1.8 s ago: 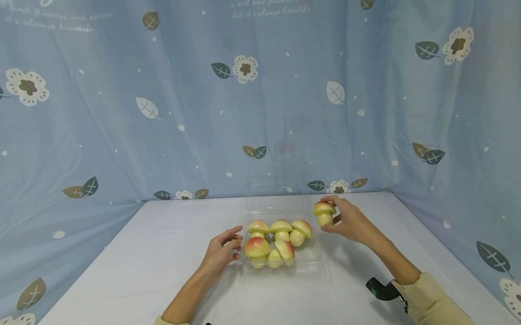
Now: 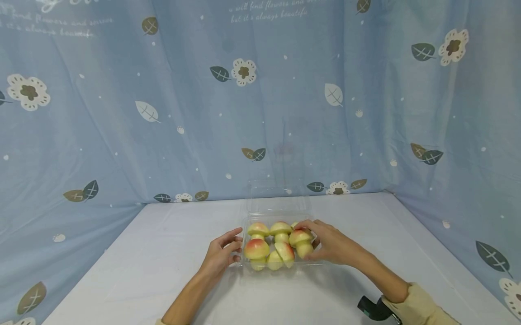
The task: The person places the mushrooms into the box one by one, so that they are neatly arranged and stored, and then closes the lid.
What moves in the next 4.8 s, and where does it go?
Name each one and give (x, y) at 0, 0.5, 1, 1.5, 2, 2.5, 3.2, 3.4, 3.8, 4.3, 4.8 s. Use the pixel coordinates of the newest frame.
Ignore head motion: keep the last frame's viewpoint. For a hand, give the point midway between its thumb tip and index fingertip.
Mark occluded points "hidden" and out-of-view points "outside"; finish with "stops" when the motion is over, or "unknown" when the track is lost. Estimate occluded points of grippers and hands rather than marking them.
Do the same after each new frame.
yellow mushroom with red-tinted cap: (302, 243) (301, 247) (308, 252) (305, 249) (303, 243) stops
right hand: (299, 246) (299, 246) (301, 247) (302, 244) (302, 240) (307, 225) (312, 212) (312, 211) (311, 207) (309, 204) (309, 202)

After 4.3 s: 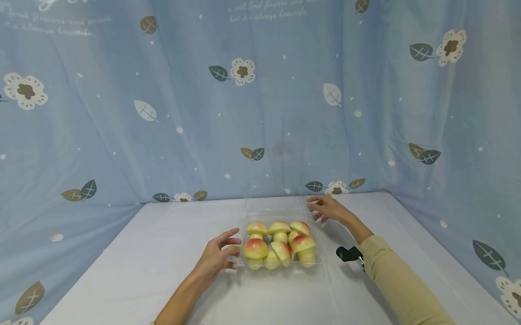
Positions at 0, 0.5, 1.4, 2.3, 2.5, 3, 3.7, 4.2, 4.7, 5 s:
clear plastic box with hinged lid: (280, 235) (280, 234) (279, 230) (278, 221) (278, 222) (279, 224) stops
left hand: (237, 241) (237, 241) (238, 237) (236, 237) (235, 236) (234, 234) (230, 229) (234, 234) stops
right hand: (308, 204) (307, 202) (309, 199) (309, 198) (309, 198) (312, 202) (315, 214) (315, 219) (313, 218) (314, 224)

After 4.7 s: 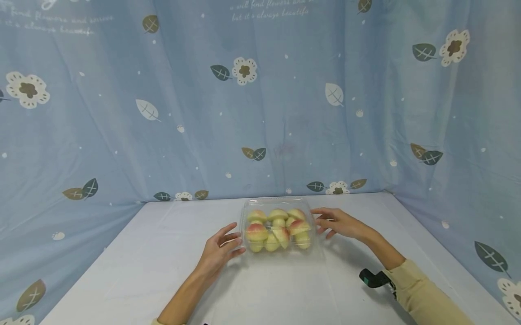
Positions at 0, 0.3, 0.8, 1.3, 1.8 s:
right hand: (314, 218) (315, 224) (314, 227) stops

